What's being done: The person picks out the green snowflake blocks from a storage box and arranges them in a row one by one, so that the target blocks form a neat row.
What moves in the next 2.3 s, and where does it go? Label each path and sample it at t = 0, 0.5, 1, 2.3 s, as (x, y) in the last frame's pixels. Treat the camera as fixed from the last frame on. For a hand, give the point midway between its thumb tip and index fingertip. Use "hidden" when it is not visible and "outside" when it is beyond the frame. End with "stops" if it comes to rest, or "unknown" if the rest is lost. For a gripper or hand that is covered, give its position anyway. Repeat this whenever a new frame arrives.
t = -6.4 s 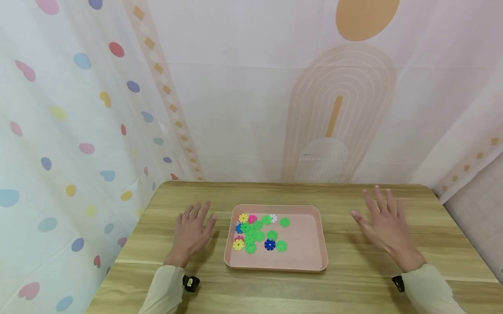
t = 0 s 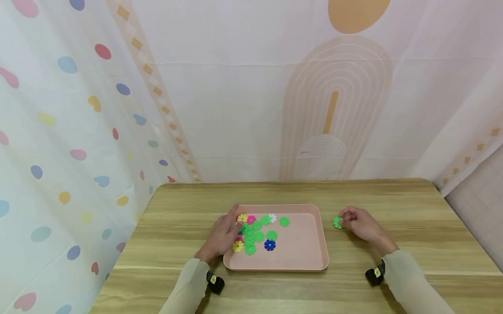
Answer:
right hand: (326, 220) (324, 221) (322, 221) (308, 211)

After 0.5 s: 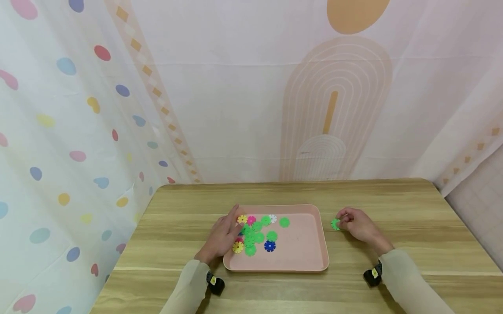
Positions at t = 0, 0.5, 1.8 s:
right hand: (324, 221) (323, 222) (308, 212)

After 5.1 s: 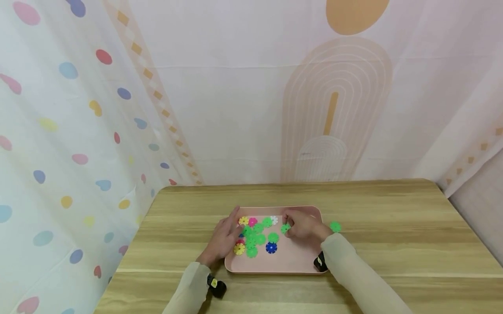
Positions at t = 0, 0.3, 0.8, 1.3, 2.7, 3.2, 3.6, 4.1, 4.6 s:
green snowflake block: (285, 229) (285, 229) (285, 229) (290, 219) (345, 215) (347, 223) (346, 225) stops
right hand: (273, 228) (273, 228) (275, 225) (278, 215) (333, 212) (335, 220) (334, 222) (334, 223) (333, 219)

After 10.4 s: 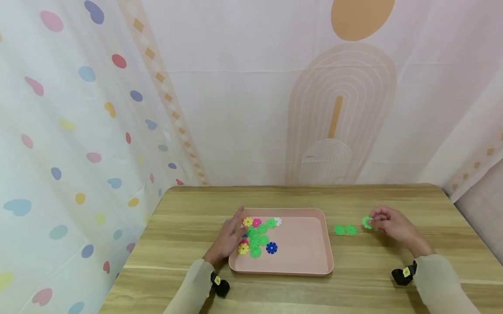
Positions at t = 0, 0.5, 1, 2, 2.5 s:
right hand: (355, 219) (351, 226) (350, 227) (350, 224) (325, 208)

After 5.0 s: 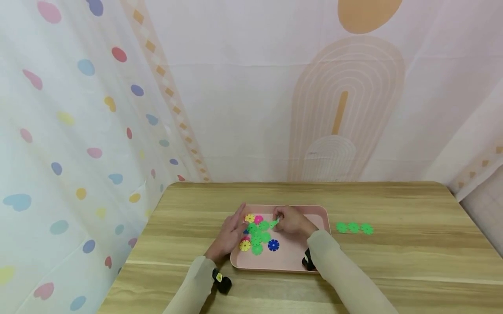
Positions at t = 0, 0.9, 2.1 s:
green snowflake block: (274, 223) (278, 229) (323, 213)
right hand: (262, 224) (265, 225) (311, 210)

